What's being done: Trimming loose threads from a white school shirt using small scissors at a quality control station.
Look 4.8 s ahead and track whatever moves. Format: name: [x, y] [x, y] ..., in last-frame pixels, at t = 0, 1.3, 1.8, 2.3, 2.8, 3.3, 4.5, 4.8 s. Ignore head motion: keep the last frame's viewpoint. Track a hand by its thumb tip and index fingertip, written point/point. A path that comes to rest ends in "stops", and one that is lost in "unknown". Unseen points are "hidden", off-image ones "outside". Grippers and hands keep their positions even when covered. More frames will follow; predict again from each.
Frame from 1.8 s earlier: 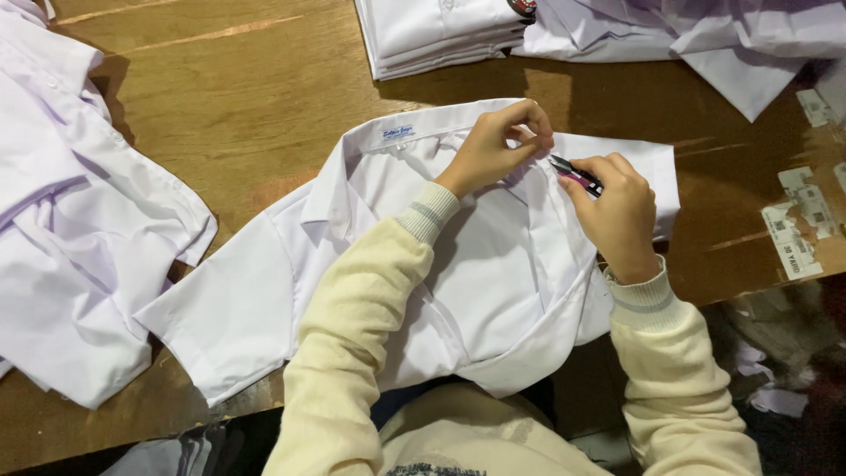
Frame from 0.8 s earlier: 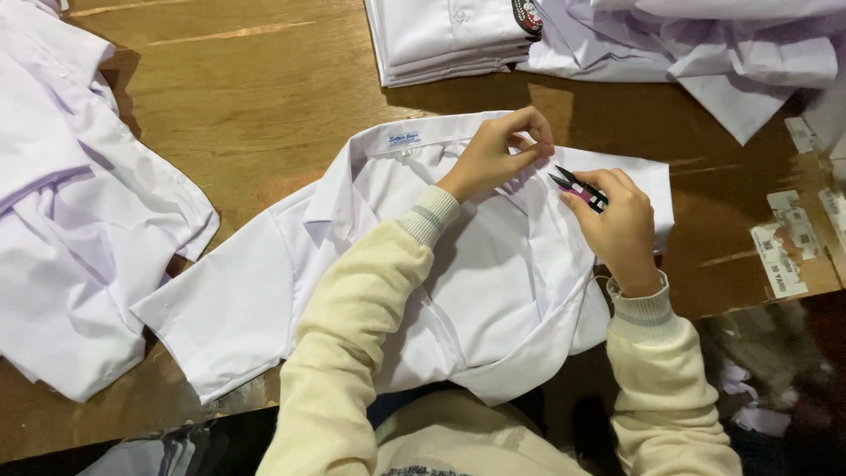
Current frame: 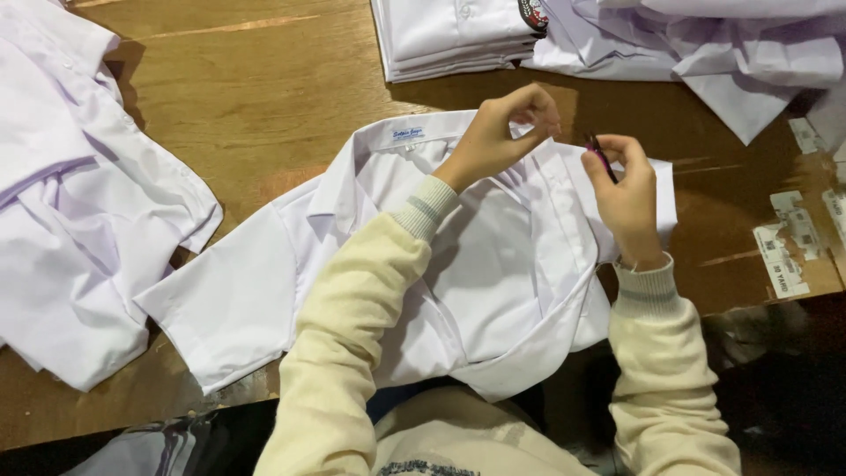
purple and black thread snips: [601, 157] [595, 143] [592, 161] [585, 161] [584, 164] [584, 165] [580, 167] [587, 161]
left hand: [557, 126]/[554, 123] [226, 450]/[219, 427] [252, 379]/[240, 395] [426, 193]/[422, 186] [435, 179]/[429, 179] [410, 188]/[405, 189] [249, 418]/[230, 411] [308, 466]/outside
right hand: [588, 155]/[596, 142] [593, 146]/[588, 143] [565, 166]/[582, 152] [560, 169]/[584, 148] [561, 169]/[582, 149] [562, 170]/[584, 149] [560, 170]/[578, 153] [572, 165]/[581, 153]

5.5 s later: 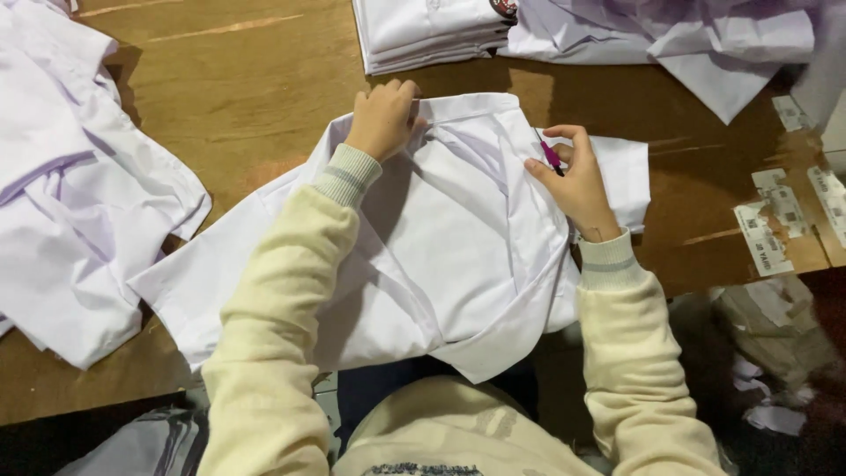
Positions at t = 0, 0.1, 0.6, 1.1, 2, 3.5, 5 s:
purple and black thread snips: [550, 155] [558, 153] [574, 143] [567, 140] [555, 144] [586, 132] [556, 244]
left hand: [423, 120]/[415, 98] [422, 115]/[417, 104] [450, 118]/[445, 76] [439, 94]/[449, 74] [514, 147]/[510, 148] [520, 137]/[521, 138] [435, 89]/[432, 90]
right hand: [529, 162]/[548, 135] [534, 157]/[554, 133] [553, 142]/[573, 127] [549, 144]/[563, 129] [541, 146]/[554, 128] [588, 137]/[587, 130] [529, 262]/[542, 254]

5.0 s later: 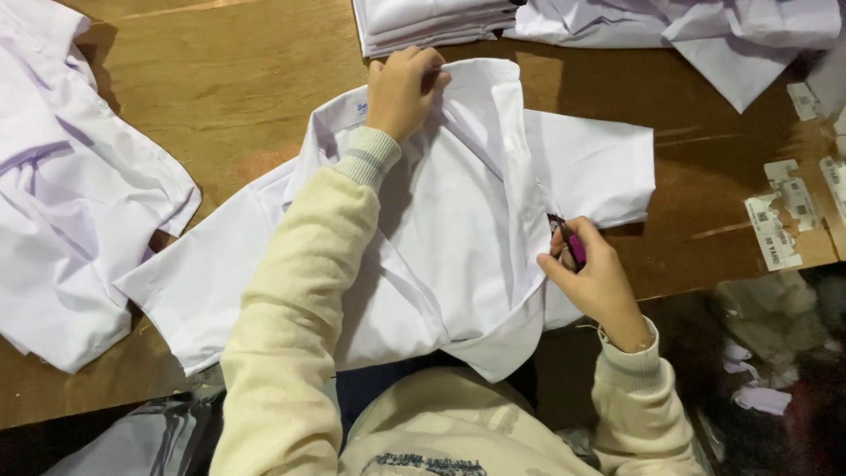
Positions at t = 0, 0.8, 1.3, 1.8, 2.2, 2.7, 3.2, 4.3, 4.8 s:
white short-sleeved school shirt: [416, 227] [405, 223] [397, 222] stops
purple and black thread snips: [571, 241] [591, 203] [581, 220] [573, 233] [570, 154] [513, 129] [520, 132] [519, 141] [513, 142]
left hand: [443, 74]/[439, 74] [367, 55]/[380, 46] [505, 159]/[488, 110] [501, 178]/[481, 109] [492, 160]/[478, 113] [496, 167]/[472, 107] [483, 137]/[476, 126] [485, 145]/[475, 149] [484, 143]/[477, 145]
right hand: [543, 259]/[556, 251] [563, 206]/[576, 203] [549, 225]/[565, 216] [545, 249]/[559, 237] [535, 171]/[556, 155] [495, 155]/[509, 132] [502, 147]/[514, 130] [496, 152]/[508, 143] [491, 154]/[500, 144]

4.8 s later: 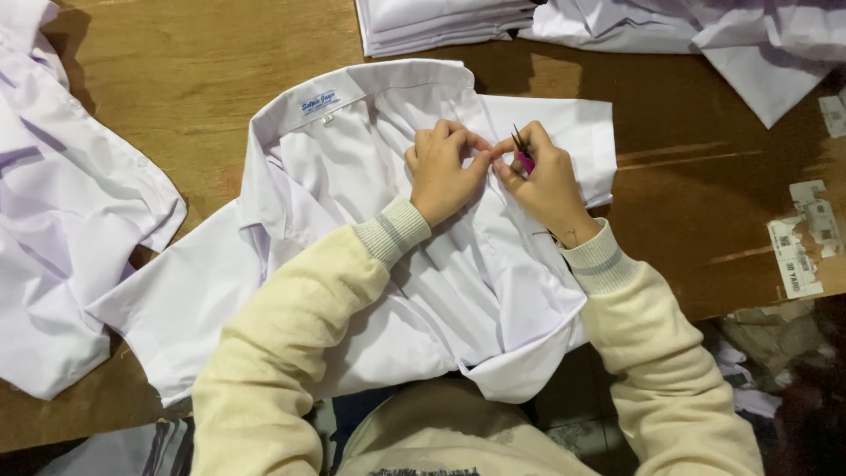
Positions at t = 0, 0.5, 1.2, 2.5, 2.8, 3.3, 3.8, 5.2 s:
purple and black thread snips: [522, 156] [520, 158] [518, 155] [526, 156] [520, 158] [522, 156] [512, 157] [571, 128]
left hand: [491, 154]/[483, 156] [500, 161]/[485, 156] [493, 160]/[480, 160] [484, 161]/[476, 165] [484, 161]/[477, 165] [487, 162]/[483, 163] [488, 161]/[482, 163] [502, 152]/[501, 152]
right hand: [498, 167]/[508, 158] [502, 170]/[507, 158] [501, 175]/[507, 150] [518, 168]/[513, 144] [517, 166]/[510, 147] [522, 165]/[515, 147] [514, 161]/[508, 150] [540, 137]/[549, 133]

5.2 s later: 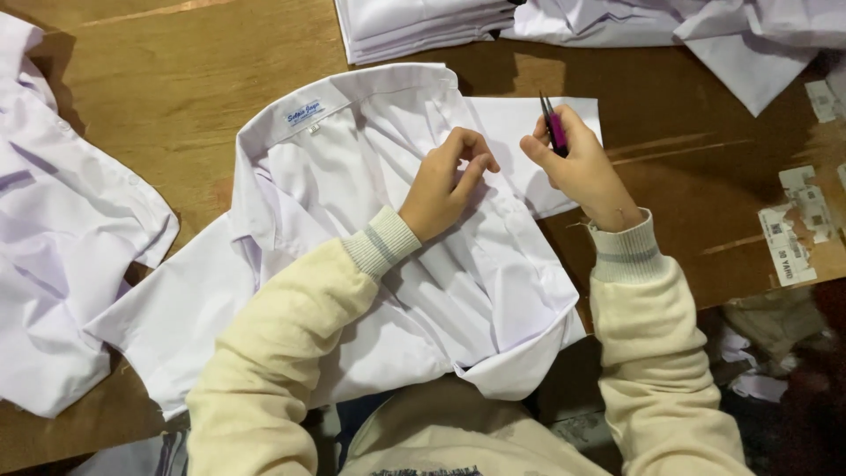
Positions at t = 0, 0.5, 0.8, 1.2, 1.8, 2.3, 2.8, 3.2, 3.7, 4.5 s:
purple and black thread snips: [555, 128] [529, 145] [559, 143] [558, 182] [544, 189] [542, 190] [545, 184] [546, 141] [549, 146] [567, 336]
left hand: [487, 156]/[486, 156] [499, 169]/[499, 163] [499, 171]/[500, 165] [497, 170]/[497, 168] [504, 168]/[505, 162] [506, 171]/[507, 164] [501, 165]/[503, 159] [462, 175]/[469, 184] [239, 473]/[253, 466] [342, 291]/[352, 258]
right hand: [524, 139]/[534, 134] [506, 179]/[518, 151] [542, 152]/[548, 133] [541, 200]/[529, 182] [528, 207]/[522, 188] [526, 205]/[523, 191] [529, 201]/[524, 182] [538, 147]/[531, 146] [536, 151]/[535, 145] [543, 347]/[535, 331]

